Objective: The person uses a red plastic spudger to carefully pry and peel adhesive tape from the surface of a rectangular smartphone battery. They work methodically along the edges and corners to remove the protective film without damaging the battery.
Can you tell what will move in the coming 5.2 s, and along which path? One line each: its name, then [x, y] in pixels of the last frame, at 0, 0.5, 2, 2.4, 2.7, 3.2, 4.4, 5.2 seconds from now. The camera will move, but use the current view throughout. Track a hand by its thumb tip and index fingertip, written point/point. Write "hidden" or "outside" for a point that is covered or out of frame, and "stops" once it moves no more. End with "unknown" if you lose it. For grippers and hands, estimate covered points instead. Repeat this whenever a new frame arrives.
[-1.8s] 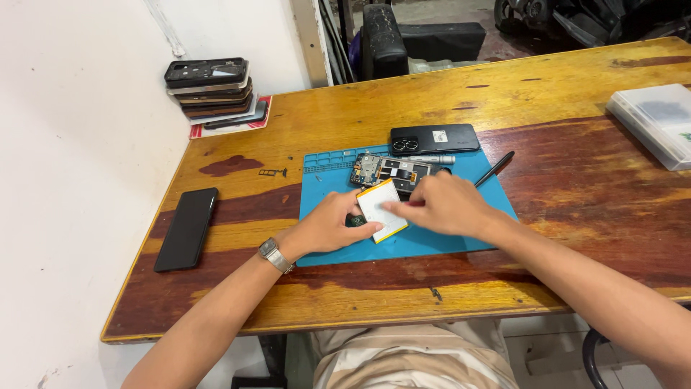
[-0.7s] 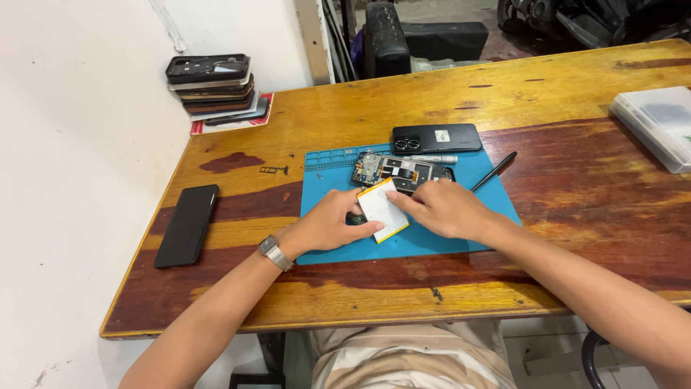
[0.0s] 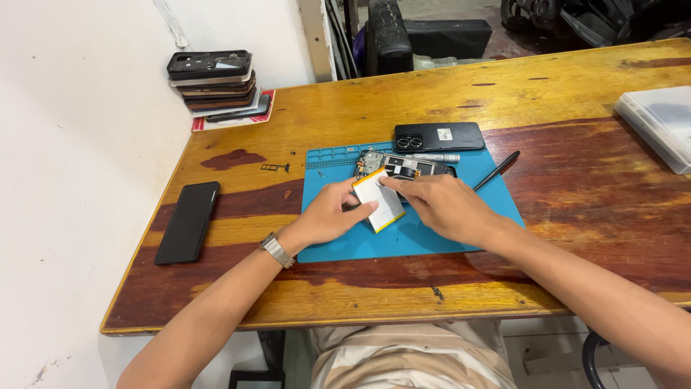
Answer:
white phone battery with yellow edges: [379, 201] [380, 201] [380, 200] [363, 180] [362, 184] [361, 193] [362, 203] [362, 202]
red spudger with metal tip: [402, 183] [401, 182] [399, 183] [407, 186] [407, 184] [417, 198] [405, 208] [406, 206]
left hand: [375, 206]/[377, 188] [376, 208]/[376, 196] [377, 206]/[378, 190] [364, 190]/[362, 175] [366, 195]/[361, 175] [369, 198]/[358, 183] [374, 202]/[362, 188] [375, 202]/[361, 187]
right hand: [407, 198]/[384, 178] [405, 199]/[380, 176] [403, 199]/[380, 178] [410, 191]/[413, 188] [410, 190]/[415, 190] [395, 206]/[432, 207] [389, 209]/[402, 214] [387, 207]/[402, 213]

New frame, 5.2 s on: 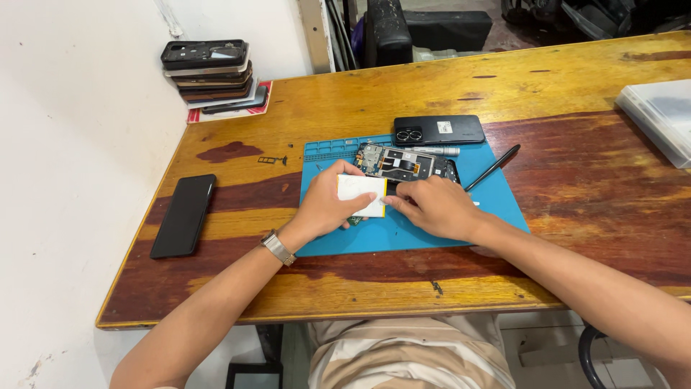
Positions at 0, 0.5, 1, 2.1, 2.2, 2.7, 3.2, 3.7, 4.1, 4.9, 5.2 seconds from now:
red spudger with metal tip: [407, 200] [407, 201] [407, 204] [413, 190] [413, 188] [416, 190] [418, 187] [418, 190] [416, 190] stops
left hand: [375, 196]/[361, 181] [375, 197]/[362, 181] [374, 198]/[363, 182] [376, 202]/[372, 187] stops
right hand: [387, 201]/[403, 207] [387, 202]/[401, 206] [386, 208]/[402, 210] [394, 189]/[408, 197] [394, 188]/[408, 196] [396, 192]/[409, 197] [396, 190]/[409, 196] [396, 194]/[415, 201] [394, 193]/[412, 200] [391, 194]/[406, 198] [391, 191]/[405, 198]

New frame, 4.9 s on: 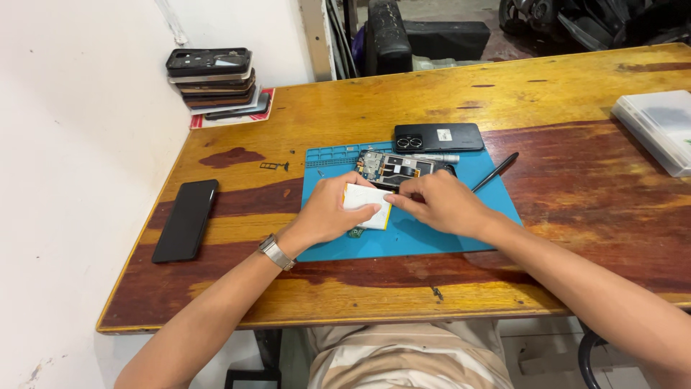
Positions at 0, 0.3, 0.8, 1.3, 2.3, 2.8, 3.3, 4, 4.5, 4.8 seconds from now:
left hand: [377, 208]/[369, 197] [377, 209]/[371, 197] [378, 211]/[370, 199] [378, 209]/[369, 198] [376, 211]/[369, 199] [375, 211]/[367, 200] [375, 213]/[367, 201] [374, 202]/[373, 202] [367, 193]/[369, 179] [370, 199]/[371, 178]

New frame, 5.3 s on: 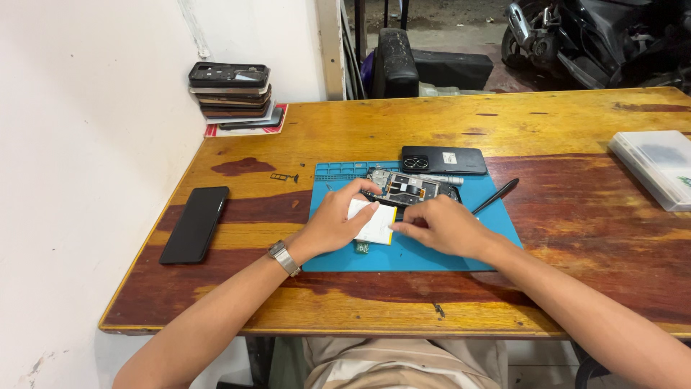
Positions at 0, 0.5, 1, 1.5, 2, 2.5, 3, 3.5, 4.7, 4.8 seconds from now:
red spudger with metal tip: [415, 225] [415, 228] [413, 224] [416, 227] [414, 223] [409, 219] [425, 213] [423, 214] [421, 214] [421, 220]
left hand: [376, 207]/[378, 194] [376, 206]/[379, 192] [377, 206]/[380, 185] [377, 206]/[383, 187] [369, 194]/[384, 188] [369, 192]/[386, 188] [371, 198]/[387, 190] [369, 200]/[382, 189] [374, 205]/[386, 205] [371, 207]/[383, 203]
right hand: [394, 229]/[411, 232] [394, 232]/[409, 234] [393, 225]/[404, 229] [392, 232]/[413, 238] [392, 227]/[411, 233] [407, 225]/[410, 222] [420, 217]/[423, 215] [410, 218]/[430, 220] [407, 218]/[427, 220] [403, 224]/[425, 227]

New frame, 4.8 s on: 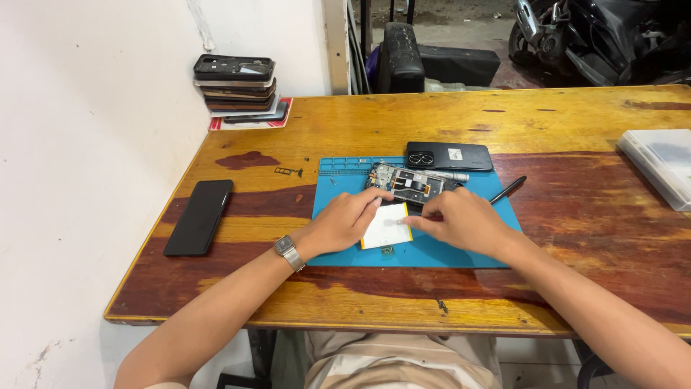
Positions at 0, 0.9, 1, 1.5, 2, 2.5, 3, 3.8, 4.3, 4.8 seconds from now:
red spudger with metal tip: [426, 218] [425, 218] [425, 221] [422, 220] [421, 226] [415, 230] [407, 238] [409, 236] [407, 234] [399, 235]
right hand: [408, 222]/[430, 225] [406, 223]/[429, 226] [404, 230]/[428, 230] [401, 226]/[424, 227] [401, 234]/[425, 233] [396, 237]/[416, 238] [385, 246]/[402, 239] [388, 243]/[415, 242] [386, 241]/[409, 241] [379, 242]/[400, 238]

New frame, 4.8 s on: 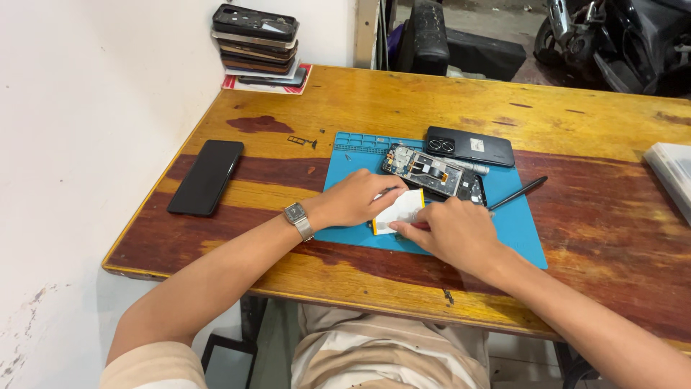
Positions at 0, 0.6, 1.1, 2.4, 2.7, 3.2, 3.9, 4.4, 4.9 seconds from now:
white phone battery with yellow edges: [397, 212] [397, 214] [399, 215] [399, 213] [400, 214] [399, 215] [406, 218] [405, 216] [409, 204]
red spudger with metal tip: [417, 225] [423, 224] [424, 225] [421, 230] [426, 229] [441, 203] [466, 193] [463, 195] [470, 186]
left hand: [398, 195]/[403, 193] [399, 196]/[404, 195] [403, 197]/[408, 195] [401, 196]/[404, 196] [401, 195]/[406, 195] [400, 207]/[407, 198] [409, 209]/[412, 204] [410, 201]/[406, 205] [411, 212]/[411, 198]
right hand: [396, 229]/[417, 228] [399, 229]/[419, 230] [400, 230]/[427, 235] [400, 237]/[424, 233] [403, 235]/[435, 235] [420, 207]/[444, 212] [448, 195]/[465, 203] [445, 196]/[458, 198] [450, 185]/[465, 191]

